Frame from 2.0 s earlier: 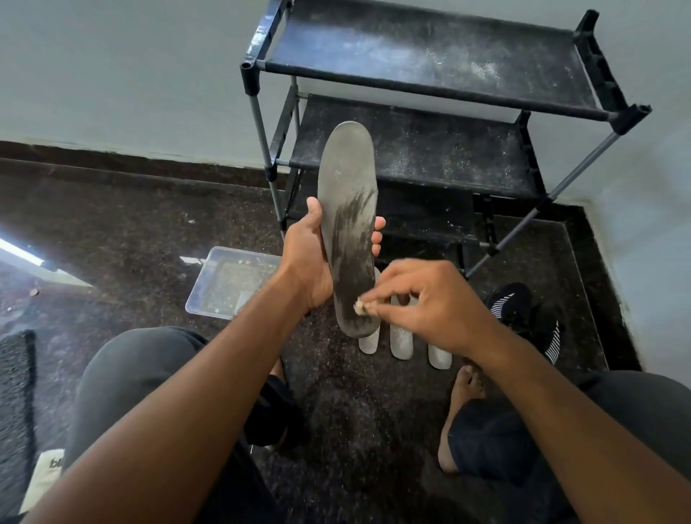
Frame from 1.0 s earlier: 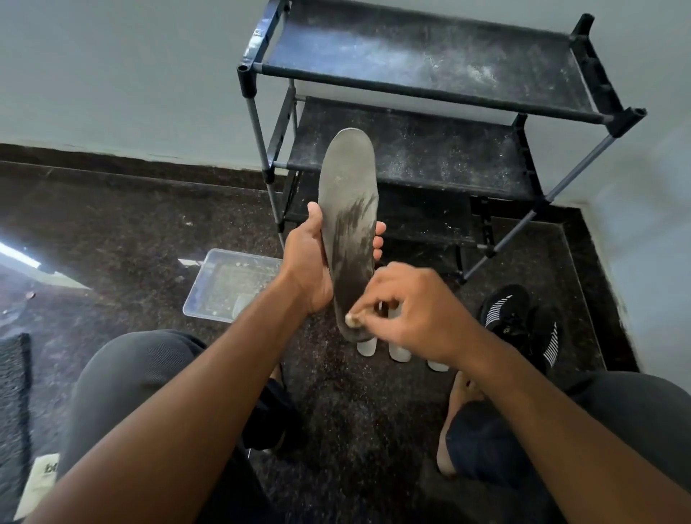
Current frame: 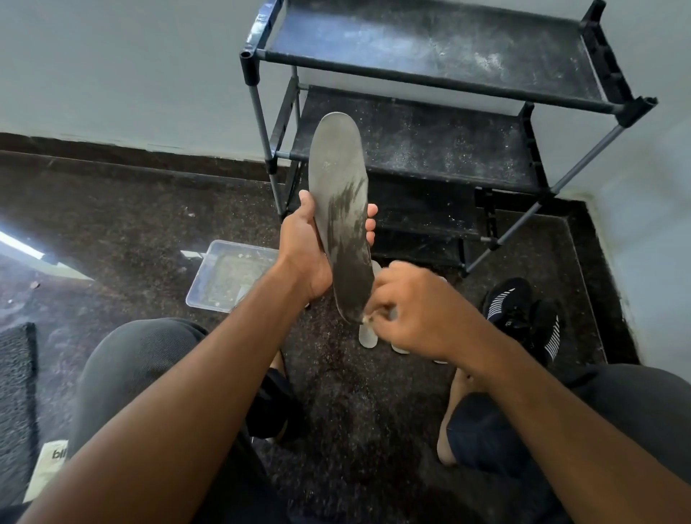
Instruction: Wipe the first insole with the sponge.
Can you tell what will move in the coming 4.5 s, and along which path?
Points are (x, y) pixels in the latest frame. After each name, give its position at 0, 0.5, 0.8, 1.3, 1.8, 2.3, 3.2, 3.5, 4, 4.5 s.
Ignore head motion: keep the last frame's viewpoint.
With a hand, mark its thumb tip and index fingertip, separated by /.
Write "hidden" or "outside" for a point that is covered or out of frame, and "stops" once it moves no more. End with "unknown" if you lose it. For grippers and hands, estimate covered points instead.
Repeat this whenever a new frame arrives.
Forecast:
dark grey shoe insole: (342, 217) (343, 213) (340, 212) (337, 212) (339, 215) (341, 214) (361, 234) (364, 236) (372, 241) (384, 245)
small beige sponge piece: (366, 319) (343, 312) (350, 312) (365, 301) (360, 308) (349, 298) (354, 283) (357, 285) (358, 279) (375, 252)
left hand: (307, 195)/(371, 208) (309, 194)/(373, 206) (305, 194)/(369, 203) (301, 195)/(364, 202) (305, 196)/(368, 204) (305, 196)/(370, 205) (327, 203)/(382, 225) (329, 205)/(385, 224) (342, 208)/(392, 230) (354, 216)/(392, 225)
right hand: (369, 311)/(362, 316) (348, 316)/(341, 317) (353, 310)/(345, 308) (362, 296)/(362, 296) (362, 297)/(366, 303) (357, 293)/(357, 298) (353, 293)/(353, 281) (359, 287)/(357, 275) (363, 280)/(361, 275) (376, 262)/(377, 252)

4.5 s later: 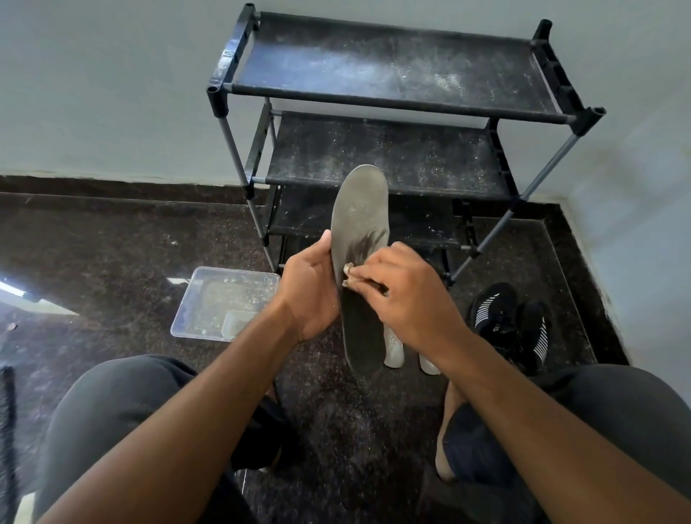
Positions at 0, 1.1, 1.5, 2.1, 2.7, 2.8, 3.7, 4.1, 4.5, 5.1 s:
dark grey shoe insole: (360, 264) (362, 284) (358, 278) (347, 276) (337, 266) (336, 271) (350, 275) (347, 282) stops
small beige sponge piece: (349, 272) (355, 257) (361, 261) (355, 283) (349, 309) (348, 300) (348, 286) (351, 281) (364, 260) (341, 284)
left hand: (328, 238)/(366, 243) (347, 245)/(382, 258) (329, 236)/(372, 251) (321, 235)/(366, 253) (303, 232)/(353, 248) (302, 234)/(353, 250) (323, 237)/(368, 256) (325, 238)/(367, 256) (328, 237)/(371, 256) (332, 241)/(374, 260)
right hand: (351, 282)/(351, 272) (362, 267)/(359, 258) (368, 265)/(365, 266) (364, 284)/(362, 284) (352, 306)/(353, 311) (358, 293)/(355, 295) (356, 288)/(353, 286) (360, 278)/(363, 282) (362, 270)/(363, 255) (354, 287)/(349, 283)

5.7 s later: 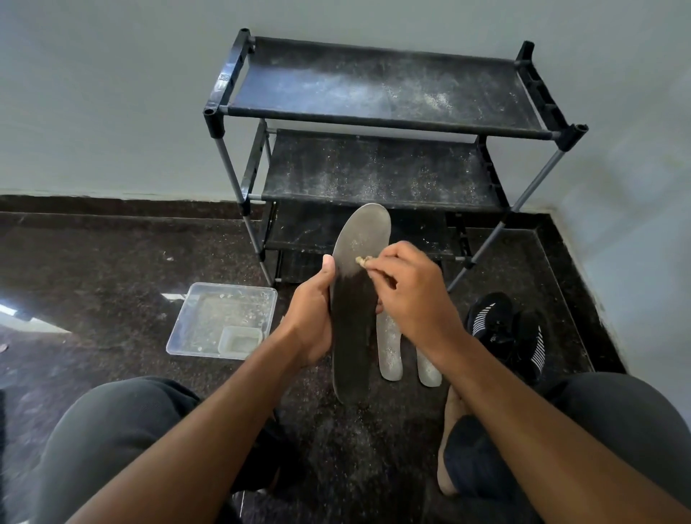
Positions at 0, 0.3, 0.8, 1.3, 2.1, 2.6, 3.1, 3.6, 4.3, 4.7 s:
dark grey shoe insole: (354, 301) (354, 303) (367, 314) (356, 315) (350, 302) (354, 310) (359, 311) (358, 314) (356, 316) (352, 317)
small beige sponge piece: (363, 261) (356, 277) (357, 264) (336, 287) (333, 327) (352, 280) (381, 245) (376, 247) stops
left hand: (329, 257)/(372, 271) (330, 258)/(371, 270) (349, 271)/(385, 275) (346, 270)/(375, 276) (335, 267)/(373, 271) (341, 269)/(376, 278) (341, 262)/(382, 273) (344, 263)/(383, 272) (344, 261)/(384, 273) (350, 264)/(383, 271)
right hand: (370, 269)/(364, 263) (359, 285)/(356, 261) (370, 261)/(369, 254) (344, 287)/(343, 288) (342, 322)/(339, 326) (365, 280)/(364, 282) (393, 247)/(390, 244) (383, 255)/(381, 253) (390, 257)/(379, 247) (360, 280)/(352, 264)

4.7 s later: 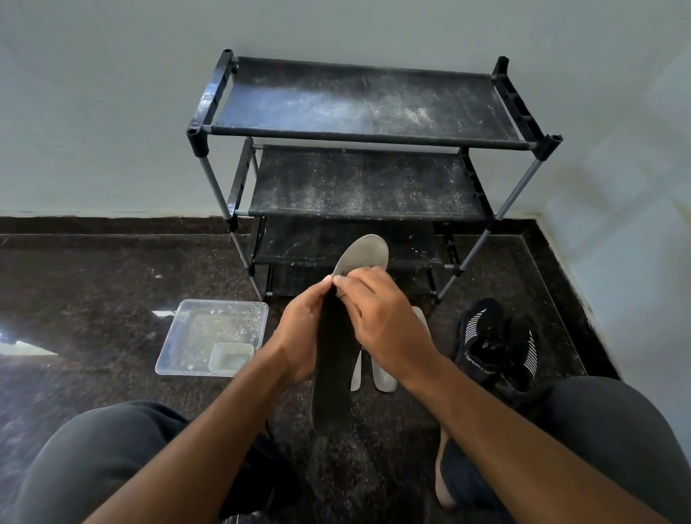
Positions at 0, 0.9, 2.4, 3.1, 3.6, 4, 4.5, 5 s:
small beige sponge piece: (362, 262) (368, 251) (347, 275) (388, 247) (350, 266) (353, 264) (386, 245) (377, 251)
left hand: (336, 278)/(369, 284) (347, 283)/(386, 302) (343, 284)/(374, 294) (346, 285)/(387, 302) (346, 283)/(379, 295) (347, 284)/(381, 299) (348, 287)/(382, 302) (343, 282)/(380, 297)
right hand: (346, 293)/(338, 278) (380, 256)/(374, 250) (361, 285)/(349, 282) (393, 250)/(393, 243) (361, 271)/(359, 264) (366, 265)/(366, 265) (392, 247)/(391, 244) (384, 255)/(383, 252)

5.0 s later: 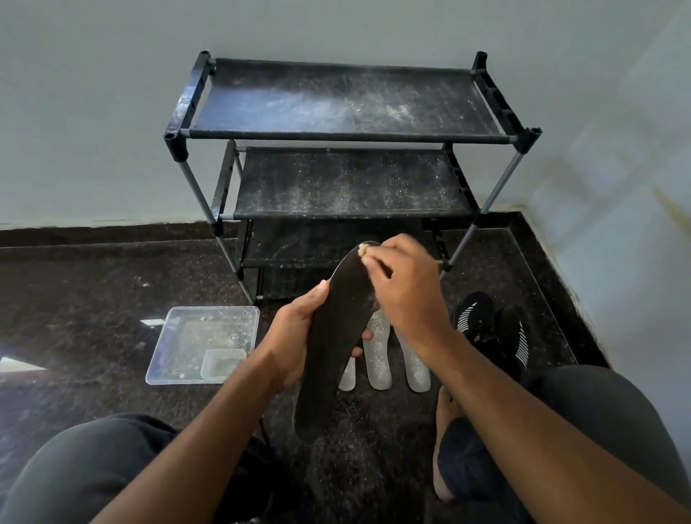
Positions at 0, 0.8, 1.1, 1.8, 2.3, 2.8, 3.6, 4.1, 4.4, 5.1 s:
dark grey shoe insole: (335, 336) (332, 330) (332, 332) (328, 325) (330, 327) (329, 323) (328, 320) (332, 322) (333, 328) (338, 332)
small beige sponge piece: (363, 250) (351, 266) (360, 250) (370, 267) (356, 270) (360, 264) (343, 295) (370, 265) (339, 274) (367, 235)
left hand: (330, 282)/(368, 296) (323, 277)/(361, 291) (327, 280)/(365, 294) (316, 273)/(354, 285) (318, 275)/(355, 283) (312, 270)/(354, 281) (315, 267)/(350, 276) (314, 270)/(353, 282) (326, 275)/(359, 284) (334, 277)/(365, 267)
right hand: (370, 254)/(369, 251) (357, 269)/(355, 267) (366, 254)/(366, 251) (373, 263)/(374, 265) (361, 269)/(361, 272) (367, 264)/(365, 263) (344, 293)/(347, 298) (379, 263)/(379, 267) (350, 273)/(346, 271) (381, 239)/(378, 234)

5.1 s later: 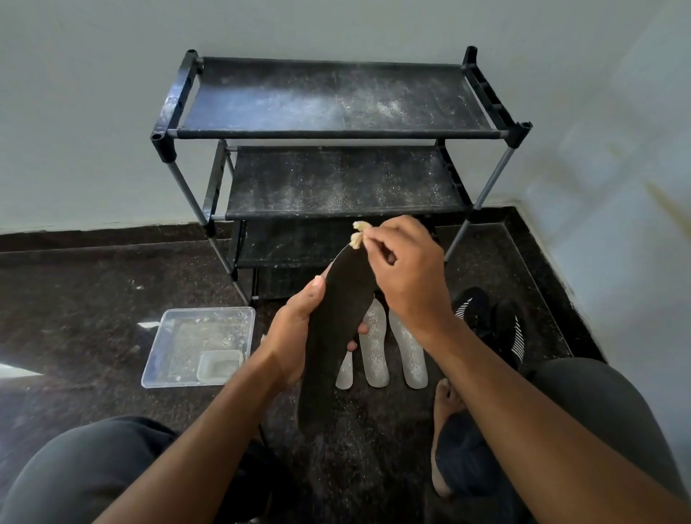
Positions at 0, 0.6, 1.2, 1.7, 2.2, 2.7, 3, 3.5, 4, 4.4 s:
dark grey shoe insole: (331, 332) (328, 329) (331, 330) (325, 325) (321, 322) (319, 307) (313, 298) (294, 284) (281, 271) (278, 267)
small beige sponge piece: (358, 233) (370, 245) (349, 245) (334, 271) (347, 265) (340, 264) (318, 345) (309, 328) (318, 356) (327, 374)
left hand: (326, 276)/(357, 266) (323, 276)/(355, 264) (326, 275)/(358, 269) (316, 272)/(349, 278) (304, 266)/(343, 275) (289, 262)/(335, 271) (276, 258)/(319, 266) (250, 250)/(305, 254) (236, 243)/(293, 240) (233, 243)/(289, 237)
right hand: (372, 237)/(369, 232) (374, 244)/(374, 241) (362, 246)/(359, 237) (347, 272)/(336, 272) (355, 266)/(347, 263) (357, 262)/(347, 261) (323, 340)/(314, 342) (322, 328)/(311, 331) (329, 356)/(321, 352) (333, 374)/(327, 370)

